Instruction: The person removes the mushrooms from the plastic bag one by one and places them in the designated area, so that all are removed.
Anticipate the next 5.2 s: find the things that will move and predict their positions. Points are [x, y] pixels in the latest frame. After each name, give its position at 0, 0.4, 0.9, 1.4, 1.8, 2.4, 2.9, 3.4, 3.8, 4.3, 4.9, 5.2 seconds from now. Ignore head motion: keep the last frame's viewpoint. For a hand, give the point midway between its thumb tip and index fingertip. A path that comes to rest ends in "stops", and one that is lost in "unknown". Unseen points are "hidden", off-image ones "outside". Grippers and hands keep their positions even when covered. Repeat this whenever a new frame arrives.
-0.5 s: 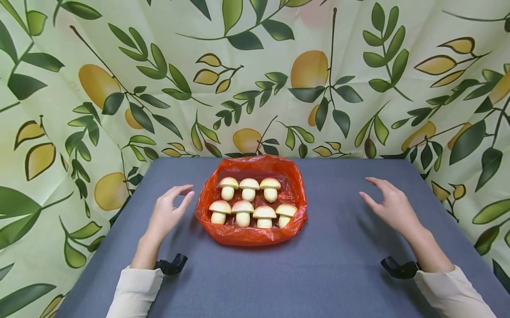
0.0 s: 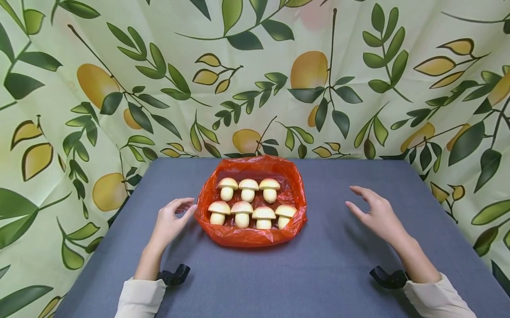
cream mushroom with reddish cap: [284, 215] [284, 215] [284, 215] [284, 215] [284, 215] [284, 215] [284, 215] [285, 212] [285, 212] [285, 210] [287, 206] [290, 201]
left hand: [196, 206] [199, 214] [201, 217] stops
right hand: [353, 197] [341, 204] [326, 208] [305, 208] [293, 209] [281, 205] [285, 210] [284, 212] [284, 212] [285, 209] [289, 203] [293, 199]

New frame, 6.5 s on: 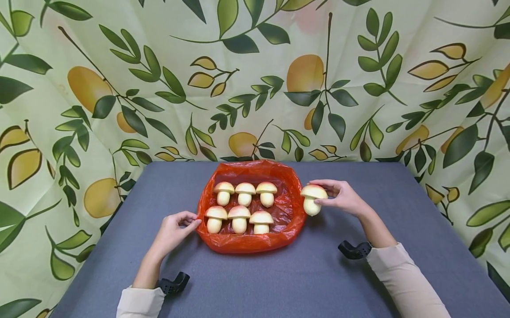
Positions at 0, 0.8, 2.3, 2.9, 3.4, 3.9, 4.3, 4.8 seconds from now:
right hand: [316, 194] [324, 190] [319, 190] [319, 190] [323, 189] [328, 185] [324, 188] [310, 199]

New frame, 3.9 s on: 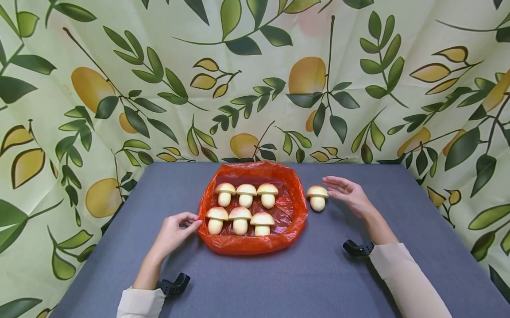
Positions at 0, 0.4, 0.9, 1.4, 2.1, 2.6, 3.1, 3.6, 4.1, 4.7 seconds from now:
right hand: [330, 187] [325, 190] [312, 200] [298, 208] [278, 211] [269, 214] [264, 216] [262, 221] stops

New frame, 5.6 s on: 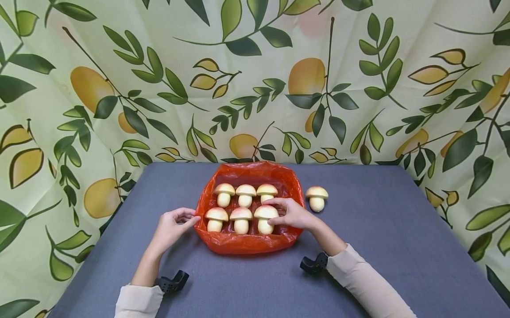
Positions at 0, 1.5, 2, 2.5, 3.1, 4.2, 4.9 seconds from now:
cream mushroom with reddish cap: [266, 217] [280, 213] [285, 212] [293, 209] [304, 204] [317, 201] [327, 200]
right hand: [267, 215] [282, 208] [288, 208] [295, 205] [308, 199] [321, 195] [331, 195]

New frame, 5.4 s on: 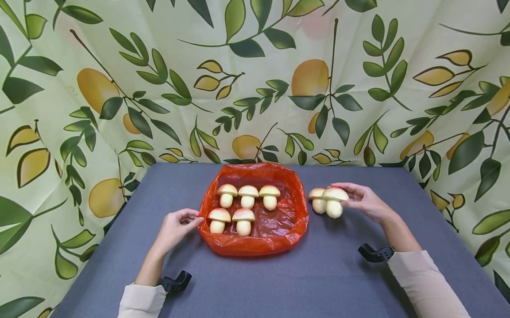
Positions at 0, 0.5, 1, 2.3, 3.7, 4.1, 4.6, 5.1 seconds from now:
right hand: [339, 195] [343, 195] [346, 194] [347, 196] [345, 195] [350, 194] [356, 194] [355, 196]

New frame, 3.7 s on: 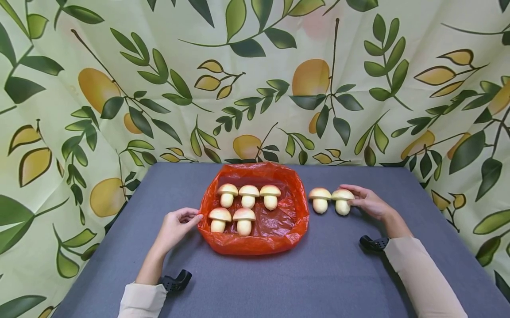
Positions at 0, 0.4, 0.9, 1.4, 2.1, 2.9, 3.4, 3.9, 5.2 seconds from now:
right hand: [346, 195] [350, 194] [356, 193] [355, 196] [342, 208] [316, 213] [301, 210] [289, 206] [258, 216]

